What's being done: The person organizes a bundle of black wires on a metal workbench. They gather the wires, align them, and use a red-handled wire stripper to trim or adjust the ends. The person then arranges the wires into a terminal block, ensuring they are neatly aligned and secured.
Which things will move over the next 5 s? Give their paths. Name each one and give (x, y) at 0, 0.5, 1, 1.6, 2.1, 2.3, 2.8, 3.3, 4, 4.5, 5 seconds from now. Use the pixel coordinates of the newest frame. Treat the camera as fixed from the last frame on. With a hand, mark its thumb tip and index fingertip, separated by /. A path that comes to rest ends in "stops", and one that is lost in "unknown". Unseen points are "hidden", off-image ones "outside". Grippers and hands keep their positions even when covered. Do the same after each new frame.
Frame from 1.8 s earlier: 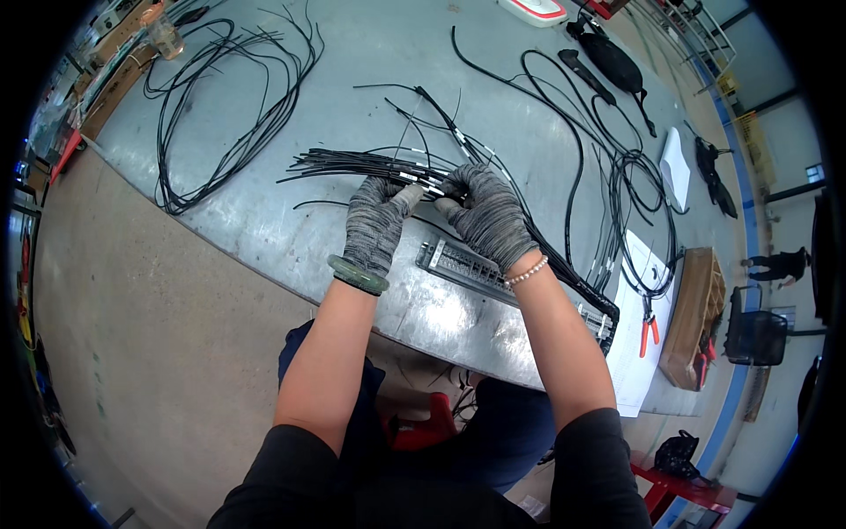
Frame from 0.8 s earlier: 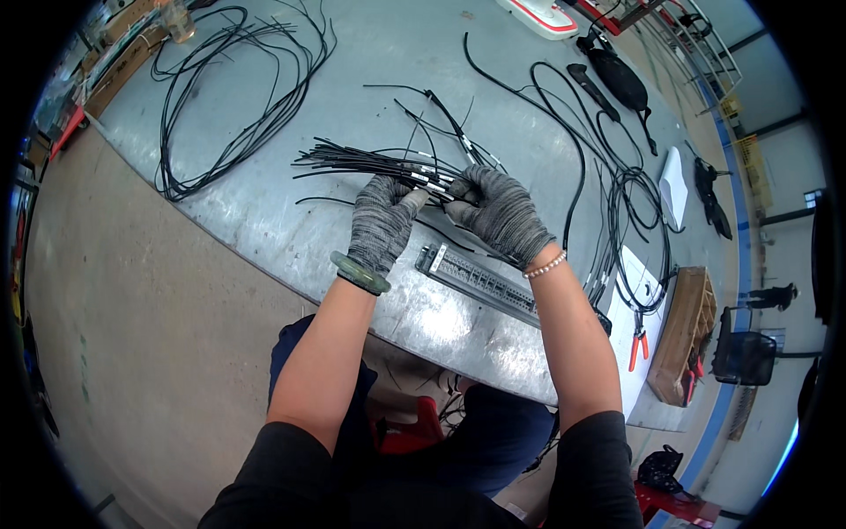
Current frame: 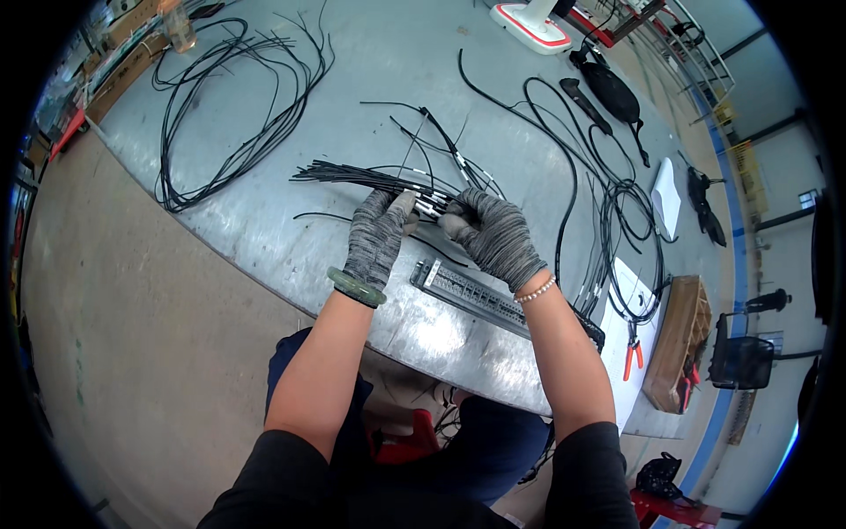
bundle of black wires: (447, 208) (443, 209) (460, 217) (435, 202) (422, 203) (446, 211) (510, 260) (589, 310) stops
black wire with white label: hidden hidden (476, 194) (480, 169) (567, 188) (600, 226) (582, 276) (550, 296) (638, 297) (602, 282) (519, 250)
black wire with white label: hidden hidden (476, 198) (471, 183) (561, 188) (598, 228) (580, 277) (548, 299) (636, 299) (600, 285) (517, 252)
left hand: (408, 193)/(412, 197) (404, 188)/(410, 195) (408, 182)/(413, 192) (383, 177)/(392, 180) (350, 164)/(369, 162) (350, 164)/(365, 174) (412, 225)/(404, 209) (581, 309)/(566, 288) (620, 294)/(612, 276) (555, 261)/(536, 238) (513, 211)/(512, 233)
right hand: (445, 225)/(457, 217) (439, 223)/(450, 216) (480, 200)/(490, 194) (479, 210)/(478, 193) (556, 203)/(558, 193) (599, 233)/(587, 230) (584, 284)/(571, 276) (531, 297)/(537, 277) (663, 321)/(648, 299) (680, 339)/(666, 313) (562, 281)/(558, 275)

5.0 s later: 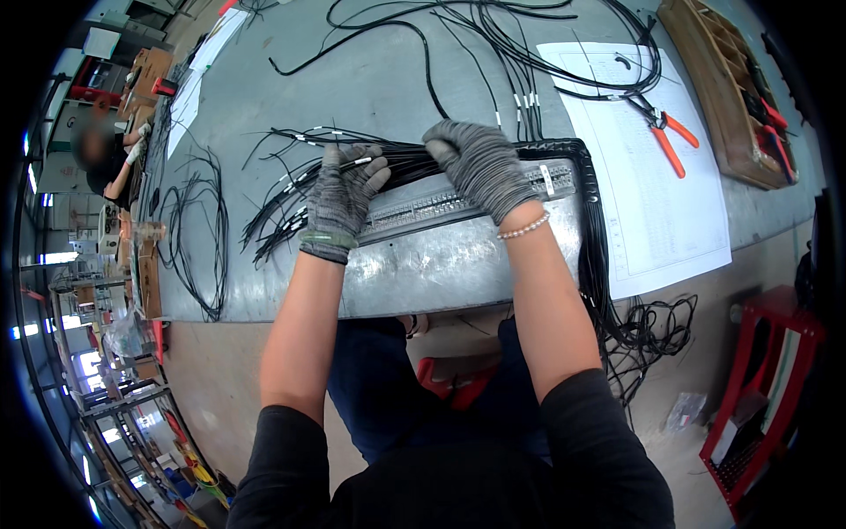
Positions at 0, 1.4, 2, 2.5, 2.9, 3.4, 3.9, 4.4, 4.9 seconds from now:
bundle of black wires: (407, 161) (407, 161) (409, 162) (398, 173) (385, 185) (380, 192) (387, 194) (386, 192) (398, 178)
black wire with white label: (361, 161) (487, 98) (501, 108) (517, 106) (522, 103) (522, 96) (525, 92) (522, 98) (523, 101)
black wire with white label: (361, 165) (483, 101) (499, 110) (516, 109) (522, 106) (521, 99) (524, 95) (522, 101) (523, 104)
left hand: (326, 143)/(364, 148) (424, 149)/(426, 126) (436, 155)/(441, 141) (446, 145)/(450, 131) (441, 148)/(442, 139) (446, 151)/(459, 139) (440, 149)/(450, 136) (444, 147)/(449, 137) (449, 148)/(448, 141)
right hand: (430, 142)/(433, 136) (465, 103)/(459, 111) (507, 96)/(492, 104) (534, 91)/(521, 95) (541, 92)/(529, 92) (553, 91)/(530, 92) (555, 88)/(532, 89) (548, 91)/(527, 92) (542, 94)/(527, 93)

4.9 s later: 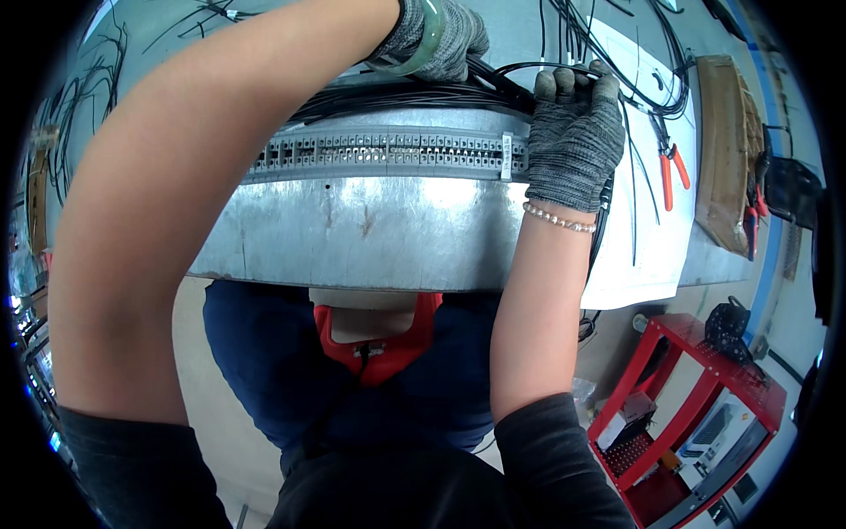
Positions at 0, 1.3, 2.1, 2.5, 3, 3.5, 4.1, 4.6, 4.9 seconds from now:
bundle of black wires: (430, 95) (424, 98) (422, 102) (416, 100) (392, 99) (450, 85) (432, 93) (427, 86) (425, 87)
black wire with white label: (582, 69) (570, 53) (542, 51) (520, 53) (446, 71) (374, 108) (358, 137) (333, 110) (344, 126)
black wire with white label: (582, 73) (590, 50) (486, 202) (490, 204) (482, 206) (497, 219) stops
left hand: (453, 75)/(452, 67) (440, 93)/(435, 80) (439, 90)/(441, 78) (435, 92)/(431, 79) (434, 84)/(421, 83) (430, 79)/(451, 56) (429, 74)/(440, 48) (418, 77)/(420, 52) (420, 75)/(427, 48)
right hand: (612, 76)/(590, 64) (567, 50)/(535, 47) (566, 41)/(535, 54) (543, 44)/(519, 45) (468, 75)/(459, 64) (487, 77)/(487, 73) (466, 71)/(467, 84) (473, 61)/(465, 78) (467, 68)/(463, 83)

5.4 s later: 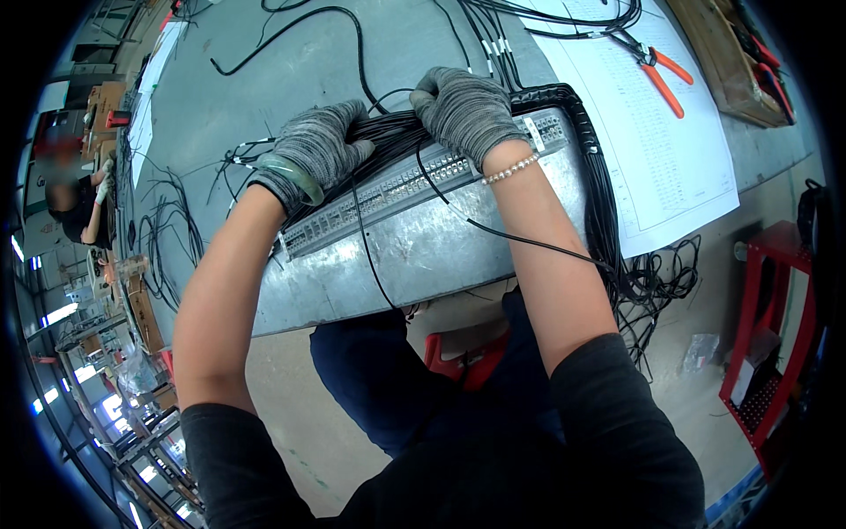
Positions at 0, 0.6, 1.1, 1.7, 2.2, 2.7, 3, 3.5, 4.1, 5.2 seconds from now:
bundle of black wires: (387, 136) (384, 141) (380, 141) (393, 141) (421, 131) (397, 151) (391, 153) (388, 158) (388, 157) (393, 153)
black wire with white label: (360, 132) (356, 104) (395, 25) (461, 69) (471, 65) (468, 69) (467, 71) (464, 75) (436, 70) (403, 34)
black wire with white label: (459, 212) (459, 212) (459, 212) (459, 212) (459, 212) (459, 212) (459, 212) (459, 212) (459, 212) (424, 204)
left hand: (365, 145)/(353, 125) (363, 106)/(354, 125) (385, 29)/(382, 9) (410, 88)/(410, 61) (411, 135)/(411, 120) (423, 131)/(409, 122) (423, 125)/(410, 117) (420, 135)/(412, 126) (420, 133)/(411, 122) (408, 138)/(412, 130)
right hand: (416, 94)/(429, 95) (427, 91)/(441, 88) (423, 70)/(437, 71) (453, 48)/(441, 70) (461, 39)/(478, 56) (467, 41)/(472, 58) (466, 39)/(470, 60) (469, 43)/(473, 61) (431, 132)/(430, 123) (432, 127)/(430, 121)

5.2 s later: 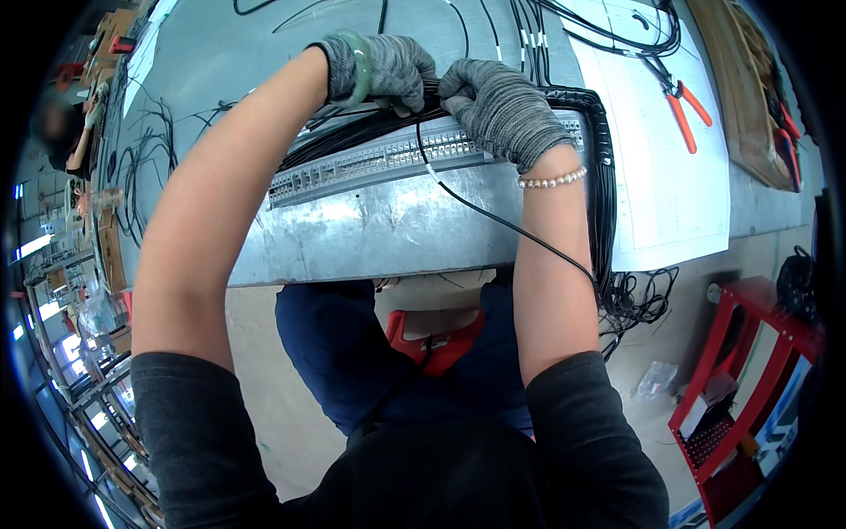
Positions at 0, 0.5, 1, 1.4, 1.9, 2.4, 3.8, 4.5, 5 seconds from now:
bundle of black wires: (403, 116) (427, 104) (432, 104) (422, 107) (357, 107) (428, 102) (429, 105) (463, 110) (463, 110)
black wire with white label: (447, 4) (447, 4) (447, 4) (447, 4) (447, 4) (447, 4) (447, 4) (448, 17) (433, 15)
black wire with white label: (432, 173) (394, 159) (300, 254) (395, 100) (422, 17) (438, 2) (406, 3) (407, 6) (380, 10)
left hand: (421, 106)/(426, 99) (419, 102)/(421, 90) (418, 85)/(435, 59) (437, 63)/(452, 34) (486, 78)/(490, 56) outside/(407, 8) outside (444, 13)/(434, 10) (417, 7)/(415, 5)
right hand: (450, 99)/(448, 93) (451, 88)/(456, 76) (456, 87)/(456, 78) (450, 93)/(452, 83) (470, 83)/(481, 60) (461, 60)/(468, 60) (505, 44)/(492, 45) (459, 31)/(471, 26) (443, 32)/(465, 20)

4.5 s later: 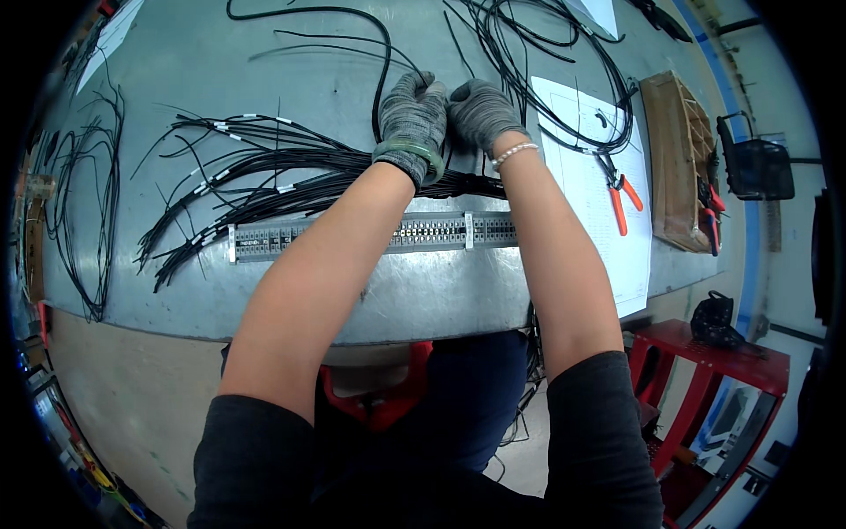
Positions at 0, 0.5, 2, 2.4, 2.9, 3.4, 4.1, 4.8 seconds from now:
bundle of black wires: (436, 185) (436, 185) (423, 182) (420, 177) (419, 171) (421, 176) (433, 173) (420, 180)
black wire with white label: (443, 93) (431, 88) (445, 131) (443, 128) (441, 124) (449, 131) (477, 139) (464, 125)
black wire with white label: (426, 79) (410, 78) (436, 113) (430, 109) (428, 106) (439, 126) (438, 120) (438, 114)
long gray terminal block: (406, 234) (406, 234) (406, 234) (409, 232) (393, 308) stops
left hand: (440, 87)/(428, 80) (420, 76)/(416, 72) (447, 151)/(426, 140) (450, 149)/(427, 138) (447, 146)/(430, 135) (446, 146)/(437, 150) (477, 132)/(466, 137) (445, 155)/(431, 154)
right hand: (446, 108)/(455, 103) (431, 105)/(451, 96) (450, 184)/(469, 173) (459, 242)/(471, 186) (466, 209)/(480, 174) (455, 191)/(472, 162) (454, 191)/(471, 161) (456, 196)/(463, 164)

